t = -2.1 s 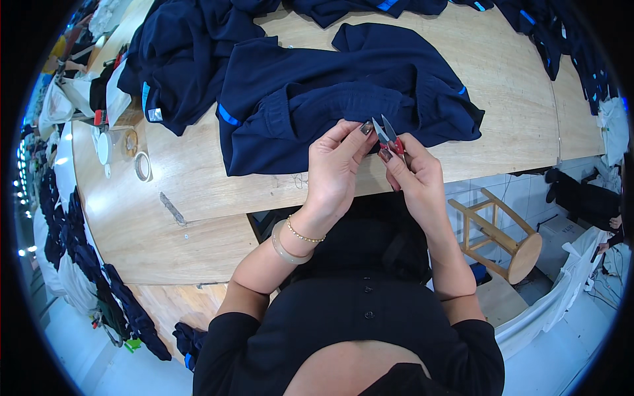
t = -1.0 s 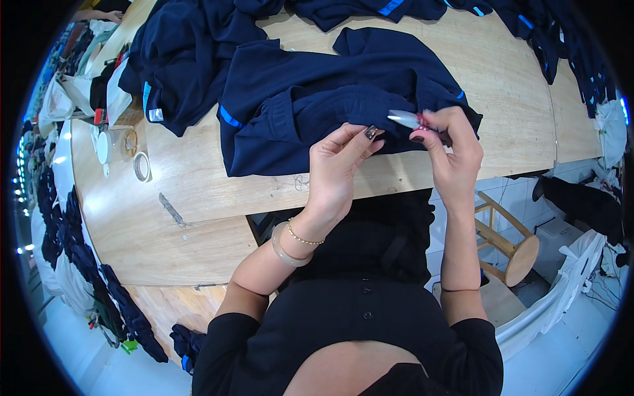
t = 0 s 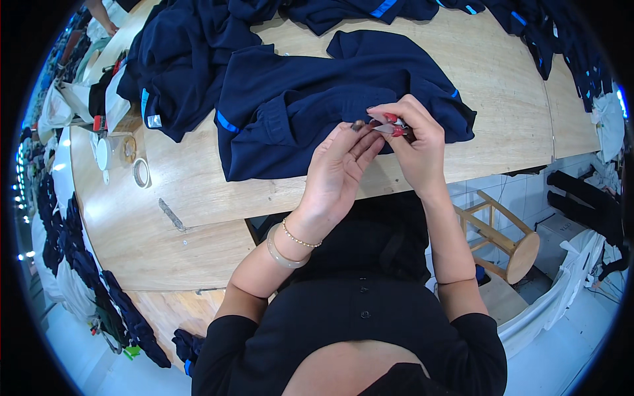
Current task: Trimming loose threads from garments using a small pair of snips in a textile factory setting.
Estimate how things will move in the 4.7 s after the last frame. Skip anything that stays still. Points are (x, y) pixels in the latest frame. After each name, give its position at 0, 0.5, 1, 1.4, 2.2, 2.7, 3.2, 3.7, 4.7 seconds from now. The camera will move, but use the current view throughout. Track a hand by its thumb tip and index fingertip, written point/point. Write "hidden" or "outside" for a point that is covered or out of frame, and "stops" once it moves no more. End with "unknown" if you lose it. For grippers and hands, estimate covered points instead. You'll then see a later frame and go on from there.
red-handled thread snips: (394, 128) (425, 110) (401, 150) (419, 125) (462, 113) (460, 111) (461, 109) (464, 108) (399, 76)
left hand: (354, 124)/(362, 123) (357, 124)/(361, 125) (357, 125)/(364, 126) (355, 125)/(363, 125) (352, 303)/(365, 290) (353, 336)/(336, 310) (344, 342)/(326, 319) (338, 335)/(319, 313) (268, 110)/(250, 106)
right hand: (379, 127)/(375, 110) (404, 110)/(401, 114) (391, 126)/(387, 121) (416, 128)/(425, 122) (448, 117)/(460, 107) (447, 116)/(460, 106) (450, 116)/(462, 104) (454, 115)/(466, 103) (398, 82)/(418, 72)

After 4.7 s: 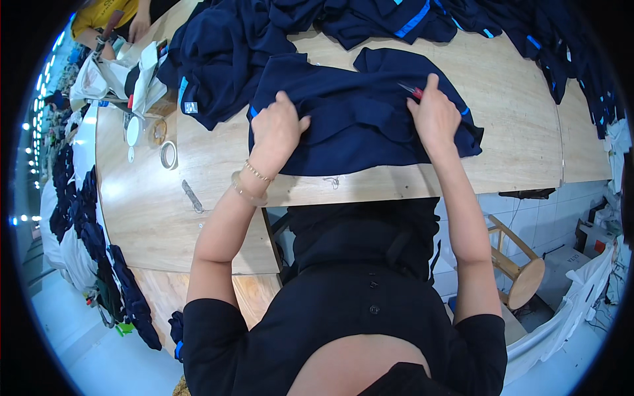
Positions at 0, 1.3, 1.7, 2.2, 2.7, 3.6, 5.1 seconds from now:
red-handled thread snips: (415, 92) (474, 111) (467, 106) (406, 133) (404, 144) (404, 145) (419, 142)
left hand: (294, 113)/(278, 108) (278, 102)/(279, 101) (358, 155)/(364, 139) (348, 119)/(350, 121) (337, 108)/(341, 115) (358, 142)/(372, 138) (366, 144)/(370, 144)
right hand: (414, 97)/(432, 89) (460, 109)/(453, 106) (453, 106)/(447, 104) (399, 137)/(399, 122) (387, 148)/(390, 138) (388, 149)/(390, 141) (416, 147)/(419, 141)

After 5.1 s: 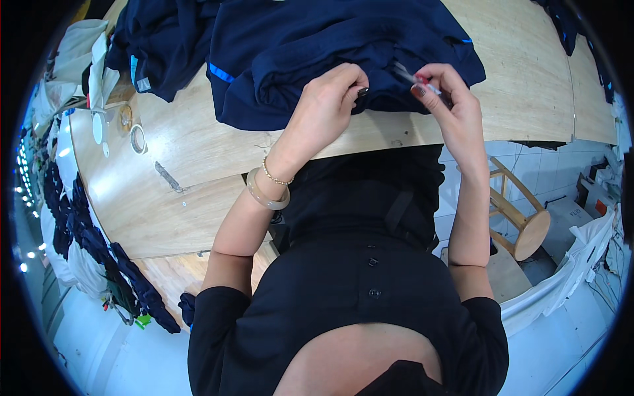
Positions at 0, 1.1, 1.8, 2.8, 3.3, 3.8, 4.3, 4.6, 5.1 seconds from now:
red-handled thread snips: (420, 81) (391, 83) (496, 67) (354, 31) (352, 31) (346, 28) (333, 32) (352, 25) (349, 29)
left hand: (354, 86)/(358, 85) (351, 71)/(355, 72) (283, 184)/(275, 183) (303, 50)/(304, 32) (311, 48)/(316, 37) (318, 45)/(320, 35) (308, 43)/(307, 39) (325, 42)/(324, 37) (318, 46)/(317, 45)
right hand: (416, 87)/(420, 80) (389, 90)/(390, 80) (498, 65)/(484, 57) (339, 42)/(349, 37) (331, 44)/(347, 40) (327, 38)/(347, 38) (323, 38)/(333, 38) (339, 31)/(356, 36) (335, 33)/(354, 36)

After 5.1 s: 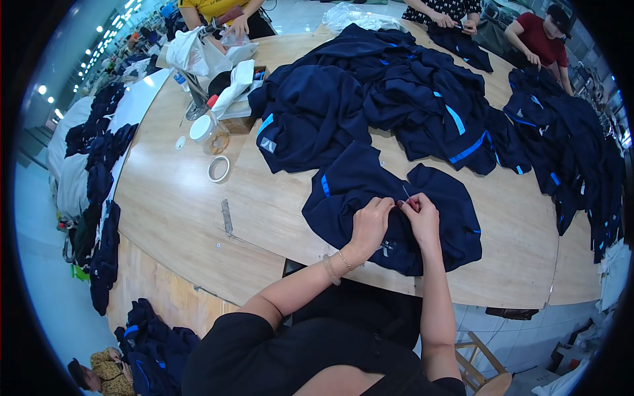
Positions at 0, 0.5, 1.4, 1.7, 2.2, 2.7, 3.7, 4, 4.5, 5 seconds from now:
red-handled thread snips: (411, 201) (430, 210) (401, 222) (399, 219) (398, 218) (462, 218) (469, 266) (467, 265) (457, 273) (459, 274)
navy shorts with blue stripes: (392, 214) (390, 213) (393, 214) (392, 213) (392, 213) (389, 214) (403, 222) stops
left hand: (390, 205)/(390, 204) (384, 215)/(385, 213) (381, 222)/(381, 220) (382, 222)/(380, 220) (380, 221)/(380, 220) (321, 296)/(319, 293) (457, 265)/(452, 253) (448, 253)/(446, 252) (436, 256)/(433, 258) (440, 254)/(441, 255)
right hand: (402, 200)/(411, 207) (433, 209)/(423, 214) (404, 220)/(403, 230) (402, 215)/(400, 226) (399, 215)/(400, 223) (466, 218)/(454, 223) (460, 267)/(455, 259) (458, 266)/(452, 258) (465, 269)/(448, 273) (465, 271)/(446, 276)

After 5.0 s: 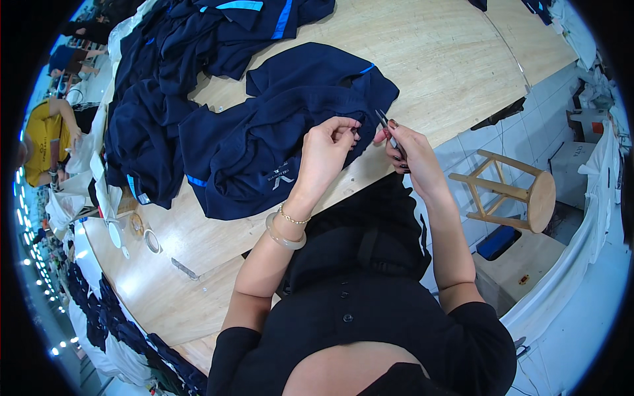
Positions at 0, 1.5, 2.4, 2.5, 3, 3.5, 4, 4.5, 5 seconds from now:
red-handled thread snips: (389, 132) (379, 121) (374, 117) (373, 116) (388, 131) (385, 129) (448, 95) (350, 96) (347, 101)
left hand: (351, 128)/(355, 127) (359, 130)/(360, 132) (360, 132)/(361, 133) (360, 132)/(361, 133) (356, 125)/(360, 128) (360, 127)/(363, 130) (422, 223)/(416, 217) (311, 109)/(317, 83) (307, 119)/(307, 108)
right hand: (392, 123)/(377, 144) (381, 118)/(380, 135) (375, 117)/(379, 133) (376, 115)/(378, 132) (388, 122)/(389, 147) (385, 119)/(384, 144) (445, 86)/(429, 103) (334, 106)/(329, 94) (331, 114)/(331, 106)

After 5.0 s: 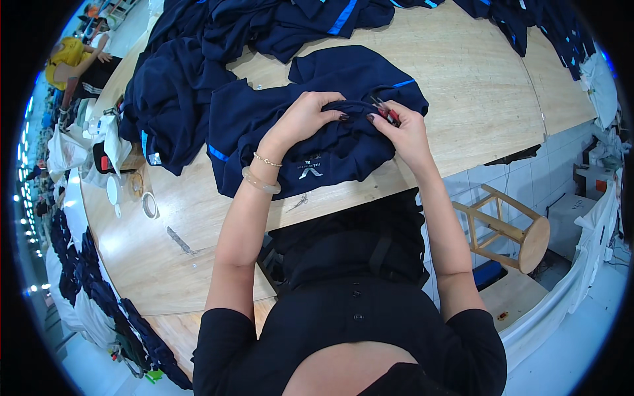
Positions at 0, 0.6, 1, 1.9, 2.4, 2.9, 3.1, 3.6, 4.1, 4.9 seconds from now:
red-handled thread snips: (386, 112) (388, 110) (383, 113) (375, 150) (376, 144) (392, 139) (470, 118) (390, 123) (424, 99) (413, 150)
left hand: (344, 119)/(346, 108) (351, 105)/(353, 102) (359, 109)/(361, 105) (348, 127)/(349, 129) (352, 125)/(351, 129) (361, 141)/(360, 141) (414, 220)/(413, 213) (278, 137)/(274, 117) (249, 147)/(246, 137) (302, 122)/(302, 111)
right hand: (369, 120)/(370, 113) (369, 120)/(373, 120) (367, 122)/(369, 116) (381, 138)/(365, 164) (384, 132)/(365, 158) (403, 128)/(384, 147) (478, 109)/(449, 110) (377, 127)/(380, 111) (408, 97)/(407, 91) (404, 129)/(405, 124)

